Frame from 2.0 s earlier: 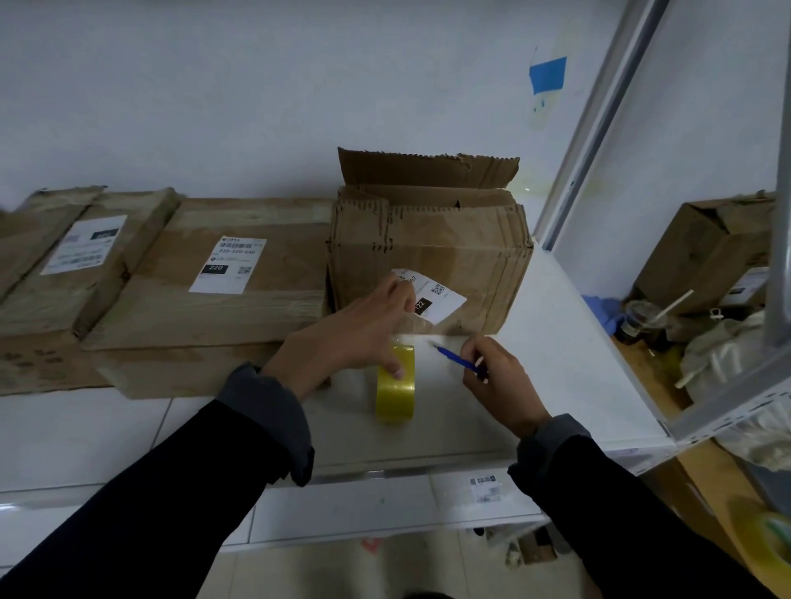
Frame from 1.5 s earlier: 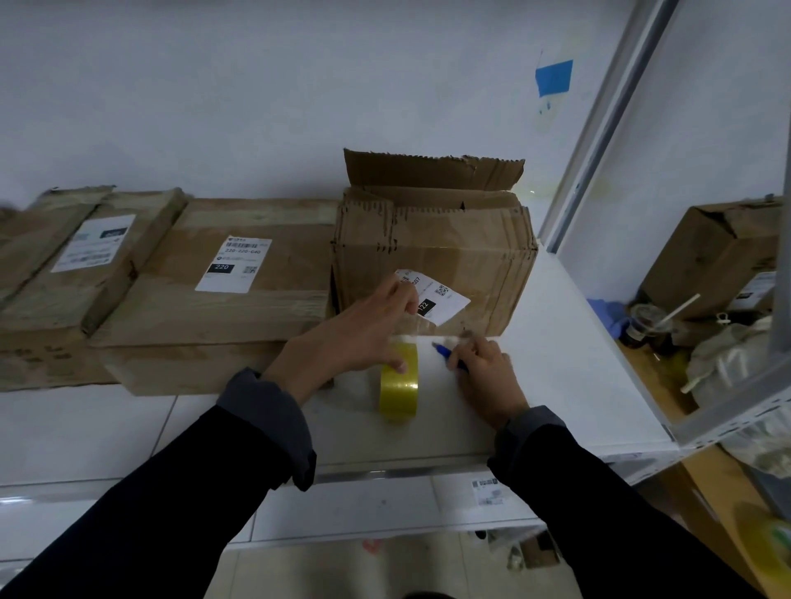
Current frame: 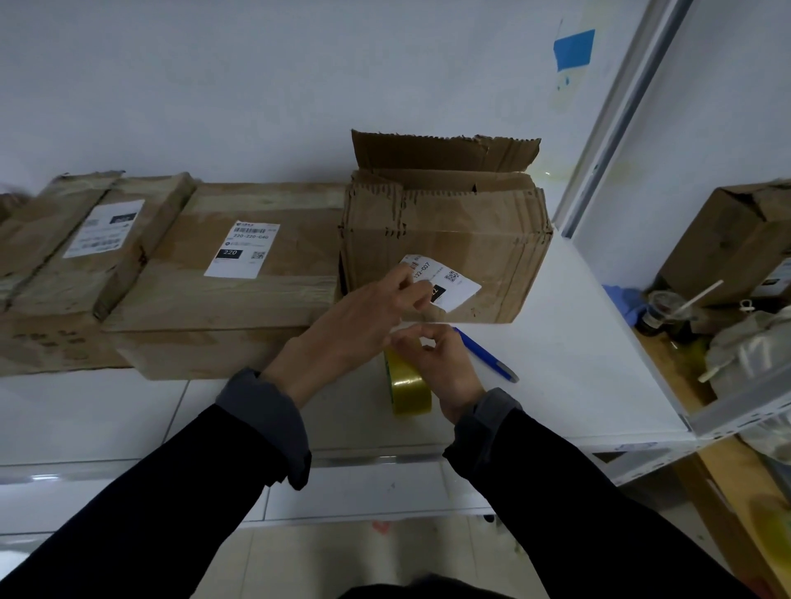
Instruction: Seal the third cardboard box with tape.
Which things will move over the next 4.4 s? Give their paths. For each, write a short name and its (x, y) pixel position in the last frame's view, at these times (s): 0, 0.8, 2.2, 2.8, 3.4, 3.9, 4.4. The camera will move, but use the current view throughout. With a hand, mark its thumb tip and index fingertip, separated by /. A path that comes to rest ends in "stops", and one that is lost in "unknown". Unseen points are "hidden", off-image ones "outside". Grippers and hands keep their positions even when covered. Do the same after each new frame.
yellowish roll of packing tape: (408, 380) (398, 377) (408, 368) (422, 347) (421, 358) (428, 368) (428, 368)
strip of clear tape: hidden hidden hidden hidden hidden (393, 299) (401, 272)
left hand: (411, 317)/(418, 307) (389, 345)/(406, 305) (407, 329)/(391, 290) (407, 299)/(389, 252) (415, 290)/(388, 272) (390, 285)/(382, 248) (403, 309)/(397, 246)
right hand: (394, 336)/(387, 340) (383, 358)/(406, 333) (397, 380)/(414, 324) (416, 347)/(431, 326) (417, 381)/(419, 330) (406, 334)/(411, 334) (404, 282)/(402, 288)

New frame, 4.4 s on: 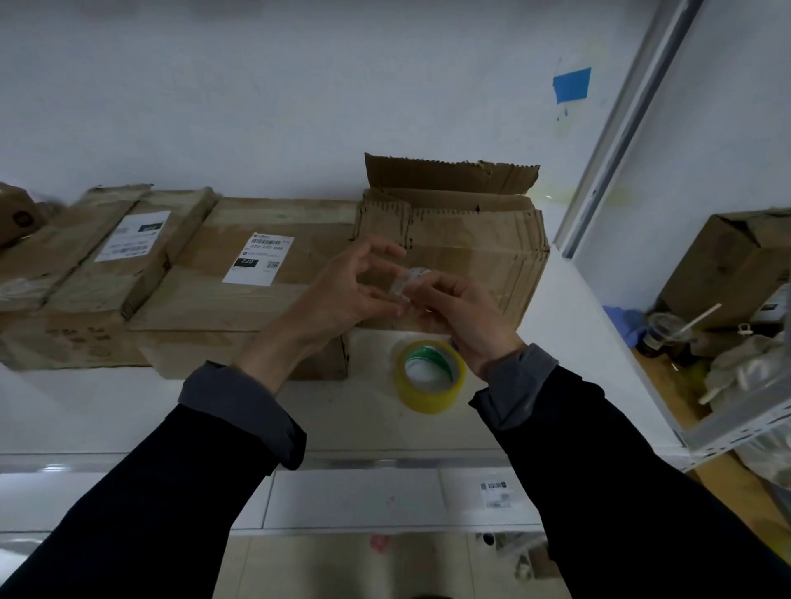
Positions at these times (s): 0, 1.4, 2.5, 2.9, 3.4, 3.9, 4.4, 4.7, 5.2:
strip of clear tape: (407, 282) (426, 211) (403, 216) (404, 213) (404, 210) (403, 206) (406, 207) (404, 207) (409, 222)
left hand: (407, 316)/(404, 257) (419, 207)/(411, 204) (414, 188)/(418, 189) (416, 185)/(419, 187) (414, 183)/(418, 184) (416, 165)/(413, 181) (410, 218)/(415, 189) (410, 205)/(412, 191) (413, 205)/(411, 213)
right hand: (409, 290)/(407, 296) (438, 204)/(436, 200) (410, 220)/(410, 209) (407, 214)/(407, 196) (407, 212)/(417, 189) (406, 216)/(421, 179) (416, 196)/(429, 190) (412, 184)/(424, 196) (425, 205)/(423, 200)

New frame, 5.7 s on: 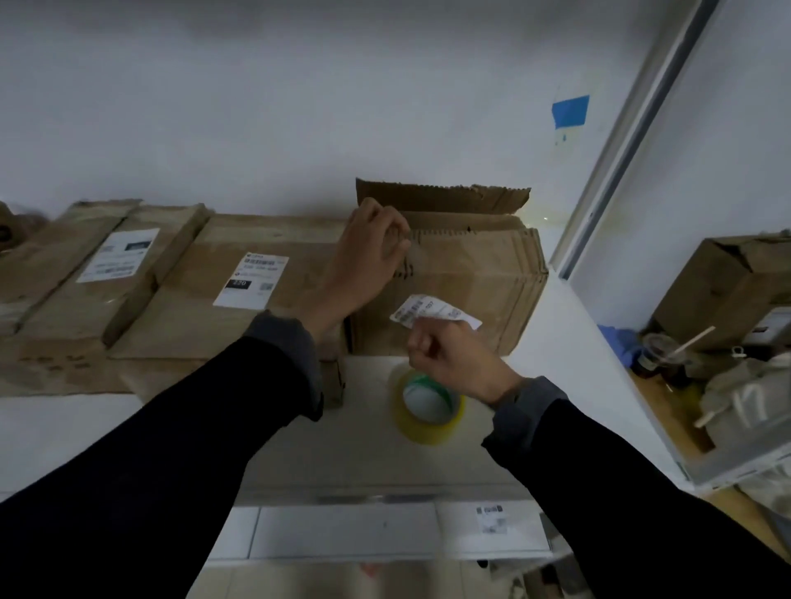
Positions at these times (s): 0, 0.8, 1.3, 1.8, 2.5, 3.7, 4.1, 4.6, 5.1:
yellowish roll of packing tape: (428, 404) (421, 401) (427, 390) (426, 393) (447, 407) (428, 408) (426, 401) stops
blue pen: (479, 391) (479, 391) hidden hidden hidden (472, 382) (482, 374) (443, 366) (439, 364)
left hand: (405, 241)/(402, 233) (389, 380)/(392, 383) (397, 368)/(397, 349) (401, 368)/(399, 351) (396, 332)/(398, 340) (422, 391)/(451, 325) stops
right hand: (412, 354)/(418, 357) (424, 424)/(434, 420) (432, 412)/(438, 405) (433, 413)/(434, 402) (443, 397)/(453, 403) (472, 390)/(473, 377) (479, 371)/(473, 363) (455, 366)/(439, 359) (457, 370)/(446, 365)

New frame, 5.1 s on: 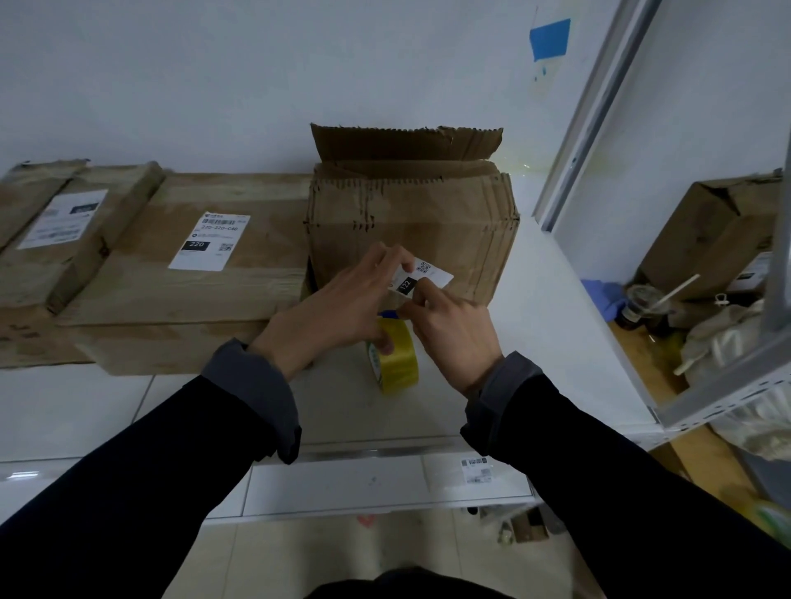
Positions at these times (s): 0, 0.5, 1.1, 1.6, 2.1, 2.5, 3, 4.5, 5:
yellowish roll of packing tape: (393, 356) (395, 358) (395, 361) (396, 365) (402, 374) (409, 373) (402, 372) (402, 346) (402, 346)
blue pen: (395, 315) (452, 342) (464, 346) stops
strip of clear tape: hidden hidden hidden hidden hidden hidden (372, 307) (396, 158) (362, 197)
left hand: (390, 351)/(409, 275) (397, 367)/(408, 278) (384, 308)/(384, 262) (393, 326)/(394, 257) (399, 340)/(417, 293) (413, 364)/(432, 299) (395, 341)/(407, 295) (335, 170)/(333, 152) (362, 173)/(365, 178)
right hand: (425, 324)/(413, 319) (464, 345)/(458, 340) (392, 345)/(397, 319) (395, 353)/(402, 323) (399, 366)/(411, 335) (398, 372)/(412, 334) (401, 374)/(413, 372) (394, 155)/(411, 151) (366, 194)/(359, 168)

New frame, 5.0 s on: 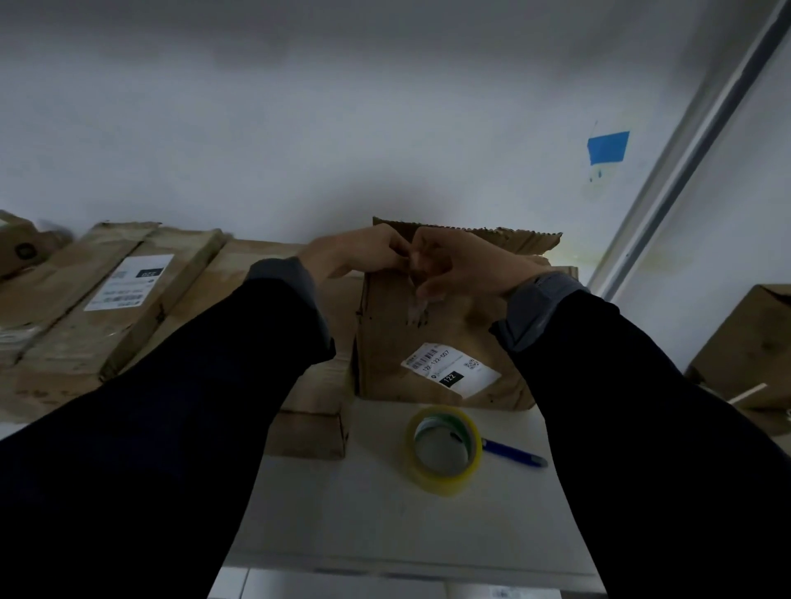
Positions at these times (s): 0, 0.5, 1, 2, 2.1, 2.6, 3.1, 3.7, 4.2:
strip of clear tape: (418, 294) (417, 296) (420, 290) (436, 290) (440, 289) (441, 292) (435, 292) (435, 304) hidden
left hand: (419, 267)/(421, 273) (414, 264)/(415, 278) (424, 255)/(425, 270) (431, 311)/(424, 258) (429, 327)/(426, 259) (425, 329)/(419, 264) (435, 268)/(432, 258) (430, 298)/(424, 286) (434, 302)/(426, 271)
right hand: (423, 291)/(418, 266) (418, 304)/(414, 274) (416, 283)/(415, 241) (428, 251)/(442, 264) (429, 251)/(442, 265) (427, 256)/(436, 265) (435, 252)/(432, 241) (422, 269)/(432, 270) (473, 334)/(463, 340)

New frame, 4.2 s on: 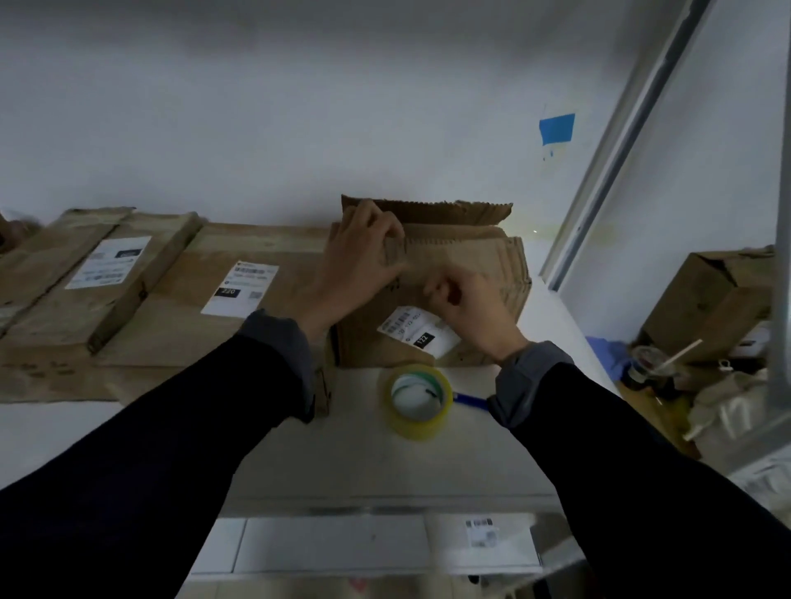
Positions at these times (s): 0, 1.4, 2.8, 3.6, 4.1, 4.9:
yellowish roll of packing tape: (417, 400) (404, 406) (397, 421) stops
blue pen: (472, 401) (472, 401) (467, 398) (422, 384) (405, 384) (415, 385)
left hand: (404, 266)/(396, 238) (365, 385)/(372, 386) (403, 409)/(400, 340) (402, 397)/(402, 335) (402, 397)/(404, 339) (404, 407)/(407, 344)
right hand: (439, 291)/(430, 297) (422, 419)/(421, 408) (432, 391)/(440, 398) (421, 386)/(412, 373) (417, 384)/(405, 377) (433, 394)/(426, 383)

